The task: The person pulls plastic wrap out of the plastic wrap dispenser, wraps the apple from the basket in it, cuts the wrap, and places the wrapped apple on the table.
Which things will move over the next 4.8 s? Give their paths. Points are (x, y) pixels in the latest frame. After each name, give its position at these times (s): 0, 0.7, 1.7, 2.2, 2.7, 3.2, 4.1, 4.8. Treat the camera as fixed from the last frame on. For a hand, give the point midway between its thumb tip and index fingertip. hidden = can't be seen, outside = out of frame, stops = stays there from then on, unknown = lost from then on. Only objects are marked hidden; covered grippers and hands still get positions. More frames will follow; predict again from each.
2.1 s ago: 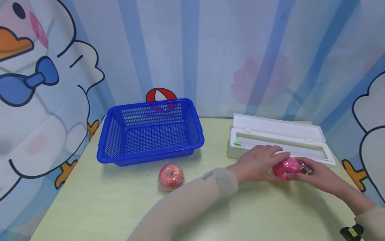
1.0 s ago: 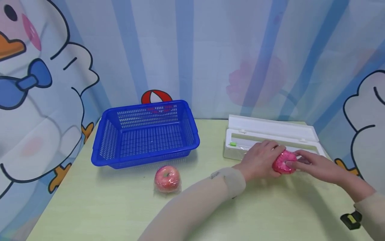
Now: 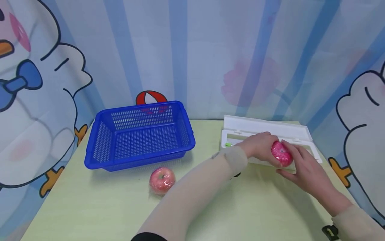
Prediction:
deep pink apple: (282, 153) (281, 151) (282, 149) (279, 148) (282, 141) (285, 125) (299, 103) (314, 95)
clear plastic wrap sheet: (282, 152) (281, 150) (281, 149) (279, 148) (282, 142) (283, 132) (289, 119) (300, 113)
left hand: (272, 153) (269, 149) (269, 146) (268, 146) (268, 139) (272, 127) (282, 106) (295, 98)
right hand: (271, 154) (274, 151) (275, 147) (278, 150) (277, 141) (281, 128) (294, 108) (307, 95)

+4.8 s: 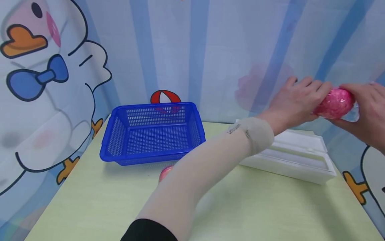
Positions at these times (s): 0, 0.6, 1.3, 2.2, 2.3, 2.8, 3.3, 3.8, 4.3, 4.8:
deep pink apple: (334, 104) (343, 146) (320, 208) (298, 214) (297, 214) (293, 212) (289, 208) (287, 201) stops
clear plastic wrap sheet: (318, 122) (327, 152) (298, 187) (277, 196) (277, 196) (276, 197) (277, 197) (278, 189) (282, 183) (281, 183)
left hand: (314, 106) (318, 144) (299, 197) (257, 201) (254, 202) (247, 199) (242, 195) (262, 185) (276, 195) (278, 195)
right hand: (327, 104) (332, 142) (309, 205) (289, 211) (287, 210) (285, 208) (281, 203) (277, 197) (277, 193) (281, 192)

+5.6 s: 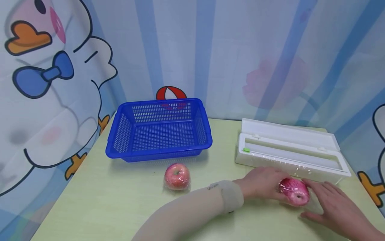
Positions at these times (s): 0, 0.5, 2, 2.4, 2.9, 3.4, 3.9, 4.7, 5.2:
deep pink apple: (294, 192) (294, 188) (293, 183) stops
clear plastic wrap sheet: (290, 180) (289, 180) (290, 177) (290, 176) (278, 181) stops
left hand: (283, 185) (284, 181) (284, 177) (287, 177) (265, 159) (245, 144) stops
right hand: (291, 194) (289, 185) (288, 181) (289, 180) (291, 183) (299, 177) (268, 155) (249, 147) (244, 148)

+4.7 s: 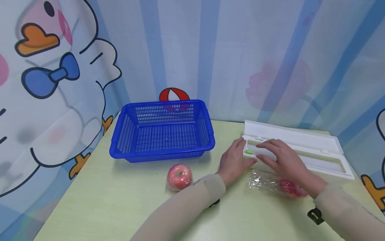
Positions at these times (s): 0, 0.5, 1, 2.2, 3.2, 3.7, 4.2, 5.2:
clear plastic wrap sheet: (276, 184) (276, 184) (276, 184) (276, 184) (276, 184) (276, 184) (276, 184) (291, 176)
left hand: (246, 147) (245, 147) (245, 147) (245, 148) (245, 148) (245, 148) (245, 148) (253, 160)
right hand: (252, 149) (246, 149) (244, 150) (259, 154) (316, 169) (337, 171) (321, 163) (304, 173)

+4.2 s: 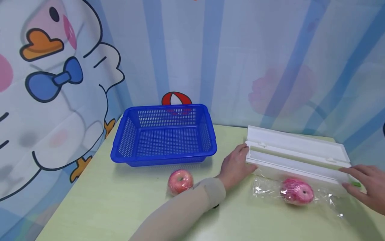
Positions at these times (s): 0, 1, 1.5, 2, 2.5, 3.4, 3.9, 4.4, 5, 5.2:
deep pink apple: (298, 191) (298, 191) (298, 191) (298, 191) (299, 194) (295, 195) (294, 196) stops
left hand: (247, 153) (256, 165) (260, 172) (269, 178) (274, 180) (276, 180) (271, 183) (271, 175) (277, 173) (277, 174)
right hand: (326, 170) (308, 180) (309, 185) (303, 185) (296, 189) (290, 190) stops

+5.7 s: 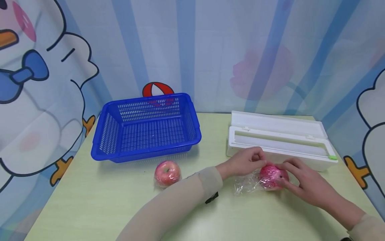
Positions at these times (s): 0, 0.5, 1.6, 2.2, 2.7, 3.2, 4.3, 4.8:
deep pink apple: (274, 177) (273, 176) (271, 175) (262, 173) (247, 166) (233, 160) (232, 153) (234, 152)
clear plastic wrap sheet: (264, 179) (266, 180) (271, 176) (263, 173) (247, 167) (233, 161) (233, 154) (235, 154)
left hand: (259, 161) (260, 172) (265, 173) (257, 171) (245, 164) (231, 157) (228, 149) (230, 147)
right hand: (269, 172) (268, 169) (269, 168) (266, 171) (251, 164) (238, 159) (238, 147) (242, 142)

